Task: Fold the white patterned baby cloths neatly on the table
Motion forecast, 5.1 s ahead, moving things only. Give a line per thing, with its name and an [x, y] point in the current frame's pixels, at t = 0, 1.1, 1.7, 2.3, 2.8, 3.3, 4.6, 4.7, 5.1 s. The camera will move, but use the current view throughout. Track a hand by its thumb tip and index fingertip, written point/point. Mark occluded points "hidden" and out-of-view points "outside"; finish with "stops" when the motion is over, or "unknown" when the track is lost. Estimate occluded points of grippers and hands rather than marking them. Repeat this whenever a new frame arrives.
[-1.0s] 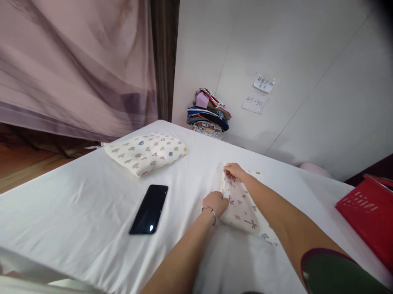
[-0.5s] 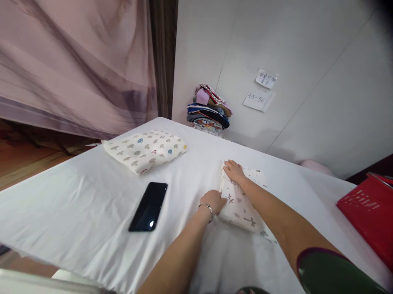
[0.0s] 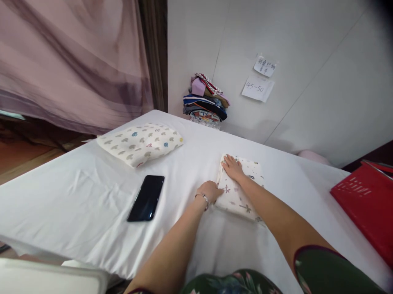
white cloth with small tree and animal print: [239, 189] [245, 185] [243, 182] [242, 182] [243, 183] [244, 183] [239, 187] stops
left hand: [223, 191]/[217, 195] [215, 200]/[213, 199] [216, 208]/[215, 200] [216, 204]/[215, 205] [212, 201]/[212, 206] [241, 196]/[232, 181] [236, 181]/[223, 168] stops
right hand: [222, 162]/[223, 157] [231, 203]/[223, 197] [225, 200]/[220, 203] [220, 200]/[214, 200] [218, 193]/[217, 180] [219, 201]/[216, 183] [244, 168]/[249, 162] [241, 165]/[245, 158] [230, 158]/[229, 153]

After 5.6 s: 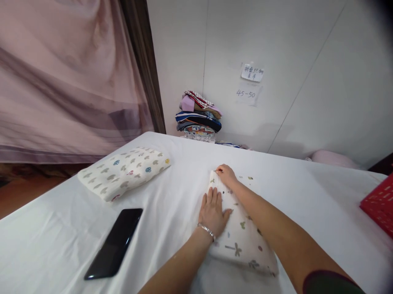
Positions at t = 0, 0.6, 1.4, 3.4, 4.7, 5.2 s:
white cloth with small tree and animal print: [237, 215] [239, 215] [237, 209] [254, 248] [268, 247] [268, 245]
left hand: [230, 209]/[220, 193] [229, 208]/[217, 191] [226, 202]/[216, 189] [226, 229]/[222, 236] [233, 226]/[241, 236] [230, 219]/[236, 223]
right hand: [218, 170]/[216, 172] [217, 182]/[215, 173] [265, 222]/[267, 212] [280, 257]/[270, 245] [277, 240]/[271, 234] [239, 228]/[241, 227]

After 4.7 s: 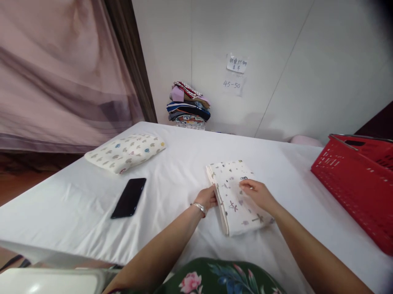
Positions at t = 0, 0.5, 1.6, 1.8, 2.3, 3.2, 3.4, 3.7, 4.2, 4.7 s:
left hand: [215, 184]/[221, 191] [213, 181]/[218, 184] [215, 182]/[215, 182] [215, 178]/[214, 180] [215, 176]/[212, 178] [211, 164]/[209, 163] [223, 172]/[221, 164] [222, 174]/[218, 166] [221, 174]/[219, 166] [216, 181]/[208, 168]
right hand: [243, 187]/[240, 186] [219, 185]/[221, 185] [219, 187]/[216, 187] [217, 187]/[215, 187] [212, 206]/[210, 188] [209, 208]/[206, 191] [208, 208]/[206, 192] [207, 230]/[203, 207] [224, 224]/[221, 205] [260, 192]/[261, 184]

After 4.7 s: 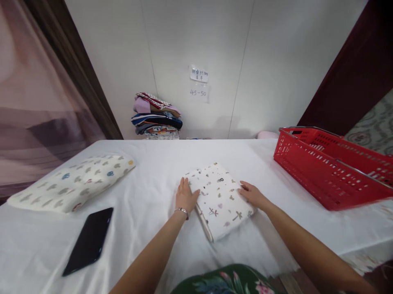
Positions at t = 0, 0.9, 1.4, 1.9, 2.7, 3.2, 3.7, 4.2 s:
white cloth with small tree and animal print: [218, 198] [231, 197] [234, 196] [235, 195] [234, 196] [239, 210] [233, 189] [232, 200]
left hand: [197, 190]/[188, 179] [207, 198]/[194, 190] [211, 192]/[212, 198] [214, 200]/[220, 214] [194, 188]/[208, 188] [215, 202]/[218, 203] [213, 187]/[210, 188] [219, 196]/[213, 193]
right hand: [238, 189]/[239, 181] [244, 183]/[240, 188] [246, 178]/[241, 181] [244, 174]/[239, 179] [247, 177]/[240, 175] [254, 192]/[246, 187] [249, 184]/[245, 179] [245, 188]/[242, 185]

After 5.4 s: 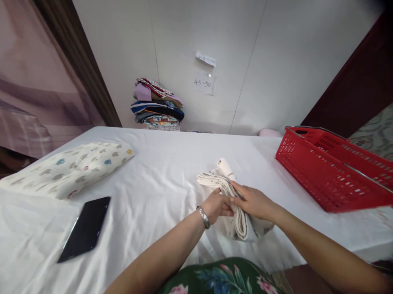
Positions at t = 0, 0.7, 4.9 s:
white cloth with small tree and animal print: [233, 198] [241, 200] hidden
cream cloth with mushroom print: [70, 169] [70, 169] [146, 131]
left hand: [234, 202]/[232, 192] [248, 208]/[242, 190] [151, 149]/[151, 147]
right hand: [233, 199]/[230, 182] [246, 207]/[235, 188] [204, 201]/[202, 197]

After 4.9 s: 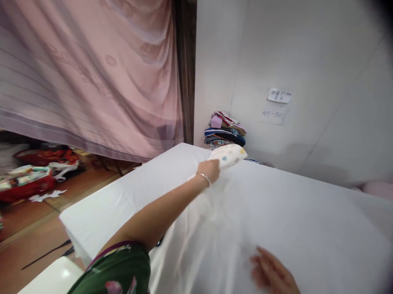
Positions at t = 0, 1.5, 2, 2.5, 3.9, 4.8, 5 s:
cream cloth with mushroom print: [224, 158] [297, 288] [294, 286] [256, 215] [252, 244] [256, 241] [254, 237]
left hand: [218, 171]/[217, 168] [271, 216]/[266, 207] [241, 192]/[235, 186] [212, 192]/[206, 191] [185, 240]/[189, 232] [207, 223]/[206, 211] [261, 253]/[261, 232]

